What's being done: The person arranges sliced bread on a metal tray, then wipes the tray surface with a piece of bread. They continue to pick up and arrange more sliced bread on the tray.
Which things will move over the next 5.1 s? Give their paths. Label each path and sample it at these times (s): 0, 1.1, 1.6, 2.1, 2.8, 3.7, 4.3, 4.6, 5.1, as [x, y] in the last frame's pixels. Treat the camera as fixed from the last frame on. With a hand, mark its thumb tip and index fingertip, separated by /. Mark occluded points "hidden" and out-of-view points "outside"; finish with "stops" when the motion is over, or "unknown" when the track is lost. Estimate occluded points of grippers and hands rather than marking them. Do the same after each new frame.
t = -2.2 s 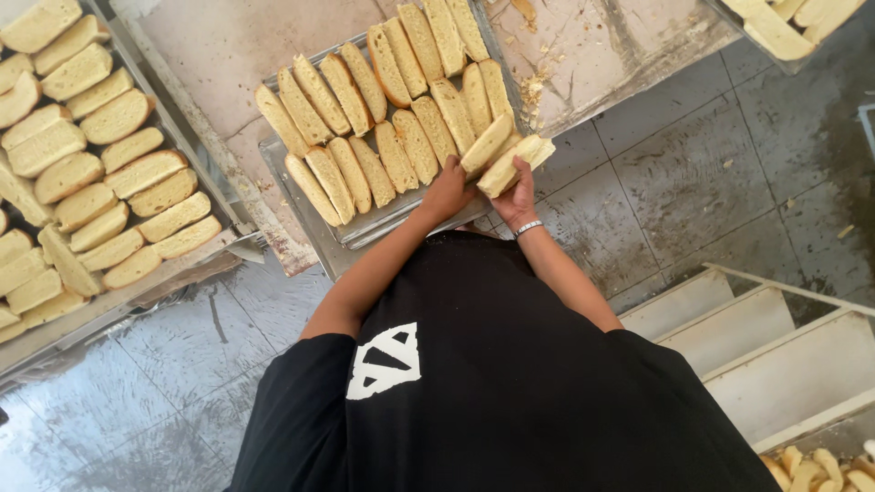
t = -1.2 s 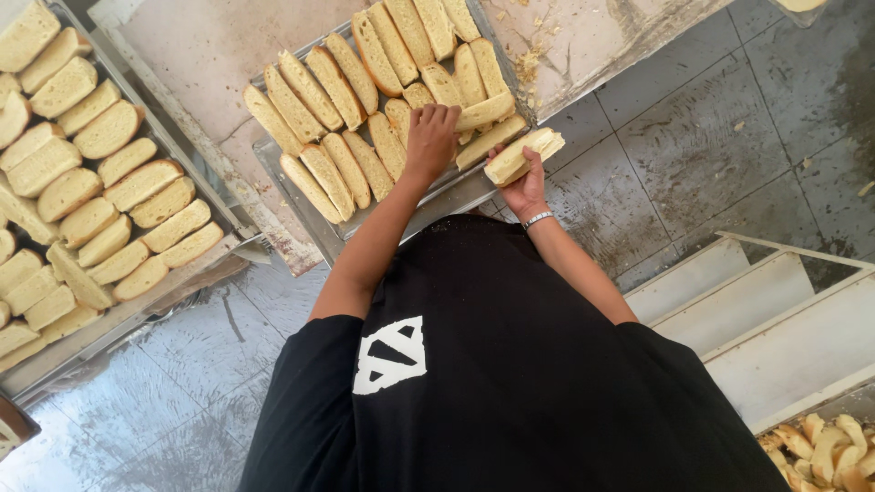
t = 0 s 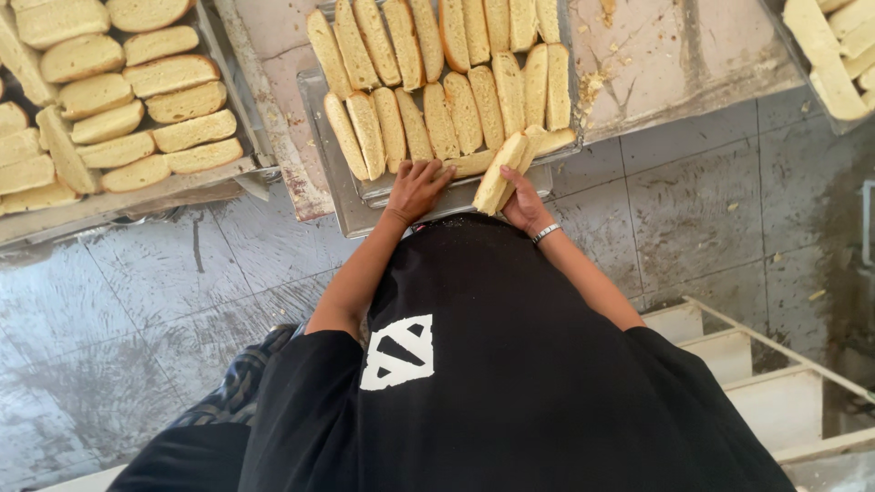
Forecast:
long bread slice: [499, 171] [390, 167] [434, 189] [417, 184] [391, 187] [396, 196] stops
long bread slice: [514, 171] [588, 139] [599, 120] [605, 126] [464, 186] [599, 138] [617, 144] [620, 133] [615, 148]
left hand: [444, 183]/[453, 167] [386, 175]/[380, 154] [434, 189]/[426, 173] [413, 187]/[398, 169] [388, 193]/[356, 189] [490, 169]/[489, 159] [463, 161]/[459, 145] [355, 166]/[343, 163] [342, 164]/[358, 179]
right hand: [503, 168]/[493, 164] [557, 144]/[567, 144] [569, 133]/[586, 132] [576, 134]/[596, 134] [477, 170]/[472, 165] [566, 141]/[589, 141] [605, 138]/[615, 136] [610, 131]/[620, 122] [593, 142]/[616, 138]

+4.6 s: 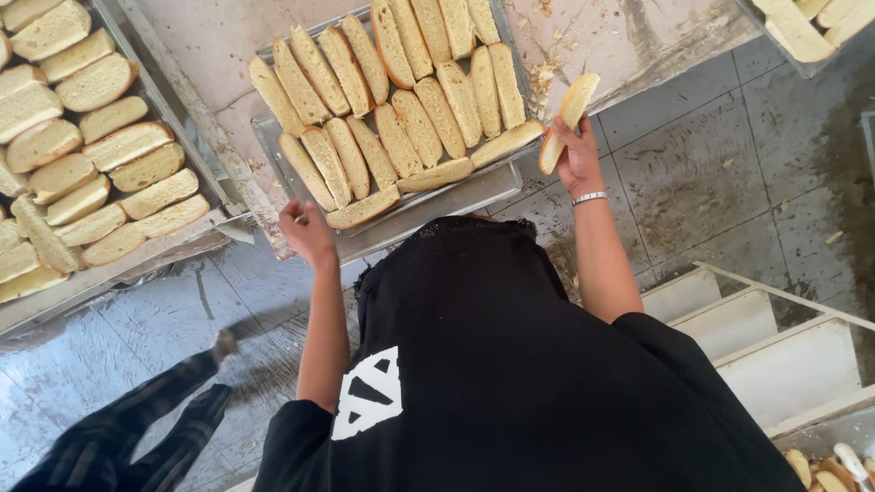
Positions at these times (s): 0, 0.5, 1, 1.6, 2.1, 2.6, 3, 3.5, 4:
metal tray of sliced bread: [394, 107] [392, 108] [394, 110] [395, 129] [394, 123] [392, 129] [384, 132] [371, 96] outside
long bread slice: [567, 122] [571, 136] [560, 138] [549, 159] [538, 172] [529, 175] [525, 176] [533, 116] outside
left hand: [312, 202]/[300, 200] [301, 200]/[322, 212] [302, 204]/[321, 217] [305, 214]/[322, 202] [295, 210]/[316, 193] [267, 221]/[308, 201] [254, 210]/[292, 193] [240, 181]/[276, 166] outside
right hand: [556, 122]/[566, 110] [547, 134]/[571, 125] [536, 142]/[556, 132] [527, 153]/[544, 146] [518, 164]/[530, 151] [509, 175]/[512, 152] [511, 185]/[508, 161] [521, 131]/[513, 113] outside

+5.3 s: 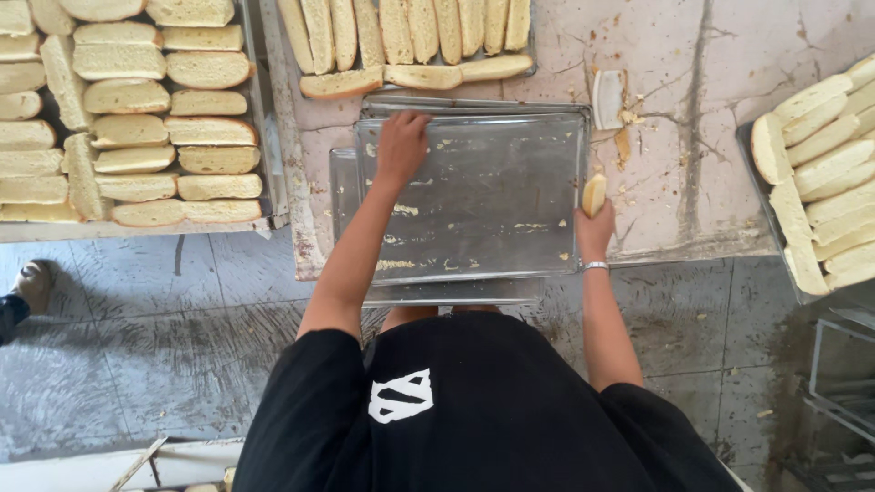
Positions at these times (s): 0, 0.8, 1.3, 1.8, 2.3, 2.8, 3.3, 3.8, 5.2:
long bread slice: [593, 195] [608, 224] [612, 227] [620, 199] [599, 176] [586, 175] stops
white plastic scraper: [608, 100] [608, 100] [608, 100] [599, 86] [370, 145] [361, 156] [404, 156] [491, 142] [420, 199]
left hand: [422, 130]/[426, 119] [501, 179]/[492, 176] [619, 87]/[588, 86] [602, 83]/[583, 80] [382, 144]/[354, 138] [367, 156]/[340, 152] [402, 163]/[379, 154] [497, 151]/[474, 140] [433, 204]/[407, 199]
right hand: [577, 206]/[595, 201] [585, 230]/[607, 229] [602, 237]/[609, 230] [606, 213]/[615, 207] [582, 191]/[597, 183] [581, 190]/[593, 178] [582, 187]/[596, 173] [581, 191]/[592, 163] [581, 189]/[589, 166]

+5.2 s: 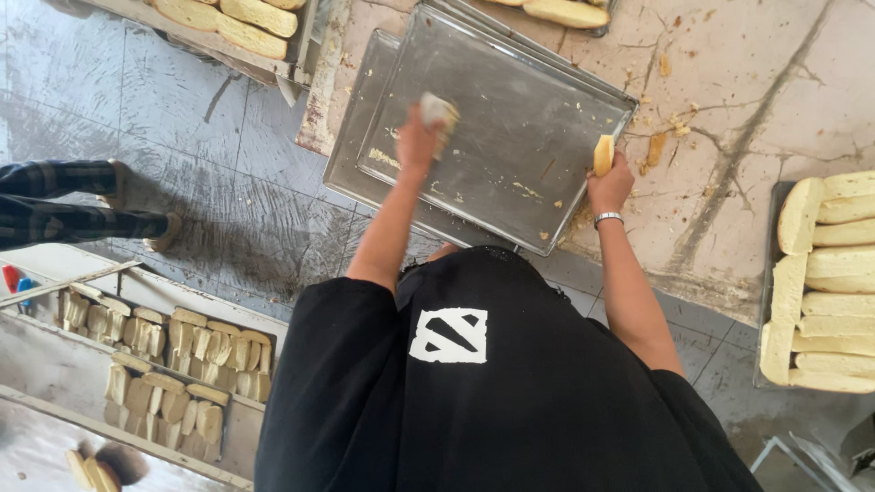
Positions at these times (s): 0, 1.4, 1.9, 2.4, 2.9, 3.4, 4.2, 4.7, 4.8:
long bread slice: [603, 154] [605, 158] [611, 187] [596, 223] [586, 232] [577, 248] [578, 252] [580, 261] [579, 263]
white plastic scraper: [437, 115] [366, 135] [536, 184] [576, 187] [585, 157] [601, 122] [590, 177] [579, 188] [558, 186]
left hand: [445, 117]/[423, 101] [371, 137]/[348, 125] [532, 190]/[519, 175] [573, 194]/[563, 175] [577, 161]/[565, 140] [597, 132]/[590, 109] [594, 189]/[584, 173] [582, 200]/[572, 186] [568, 195]/[559, 181]
right hand: [592, 169]/[609, 148] [588, 174]/[606, 161] [596, 185]/[612, 174] [582, 227]/[589, 221] [575, 237]/[583, 225] [568, 253]/[576, 246] [565, 258]/[570, 246] stops

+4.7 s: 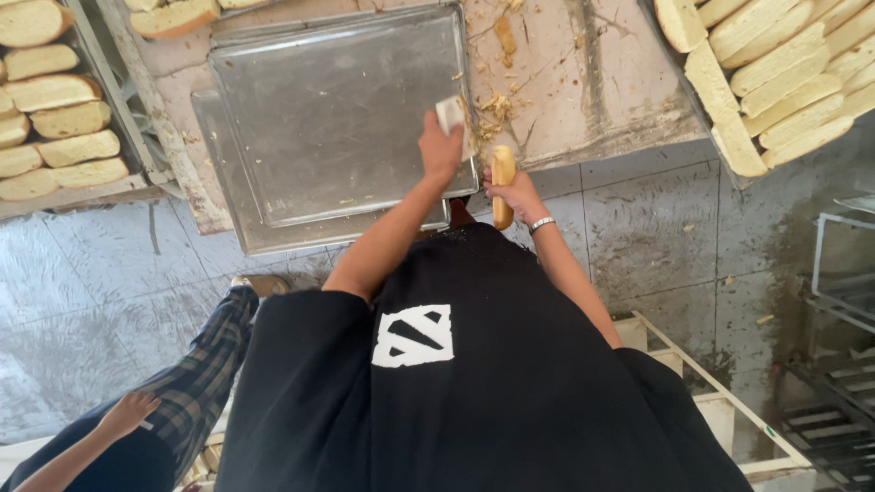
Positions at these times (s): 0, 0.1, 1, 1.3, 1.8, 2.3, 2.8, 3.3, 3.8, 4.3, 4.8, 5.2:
long bread slice: [502, 182] [502, 185] [512, 140] [444, 66] [445, 51] [444, 59] [444, 59] [444, 59] hidden hidden hidden hidden
white plastic scraper: [453, 119] [435, 129] [490, 79] [490, 79] [490, 79] [490, 79] [490, 79] hidden hidden hidden hidden hidden
left hand: [455, 130]/[438, 123] [441, 133]/[426, 126] [516, 116]/[500, 90] [446, 60]/[428, 52] [447, 40]/[426, 33] [417, 87]/[397, 74] [319, 271]/[318, 269] [266, 382]/[268, 376] [355, 460]/[357, 454] [440, 482]/[440, 475] outside outside
right hand: [488, 192]/[485, 173] [489, 193]/[485, 173] [550, 121]/[517, 115] [503, 122]/[501, 111] [500, 149]/[499, 148] [454, 143]/[454, 139] [368, 205]/[366, 195] [285, 345]/[267, 328] [305, 431]/[305, 429] [366, 478]/[368, 471] outside outside

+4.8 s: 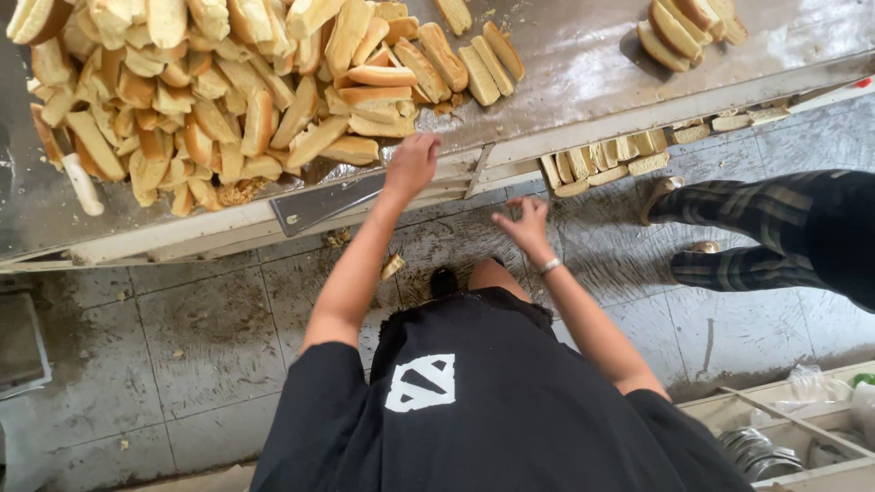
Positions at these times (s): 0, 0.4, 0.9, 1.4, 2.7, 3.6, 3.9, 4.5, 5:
bunch of bread slices: [491, 66] [491, 66] [486, 69] [514, 81] [366, 19] [372, 18] [390, 23] stops
left hand: [433, 149]/[436, 144] [451, 41]/[454, 38] [449, 39]/[453, 32] outside outside outside outside outside outside
right hand: [494, 216]/[510, 202] [476, 91]/[509, 38] [484, 80]/[491, 17] [512, 57]/[504, 61] outside/[361, 11] [388, 9]/[374, 18] [401, 12]/[388, 19] [396, 2]/[383, 8] [396, 6]/[388, 10]

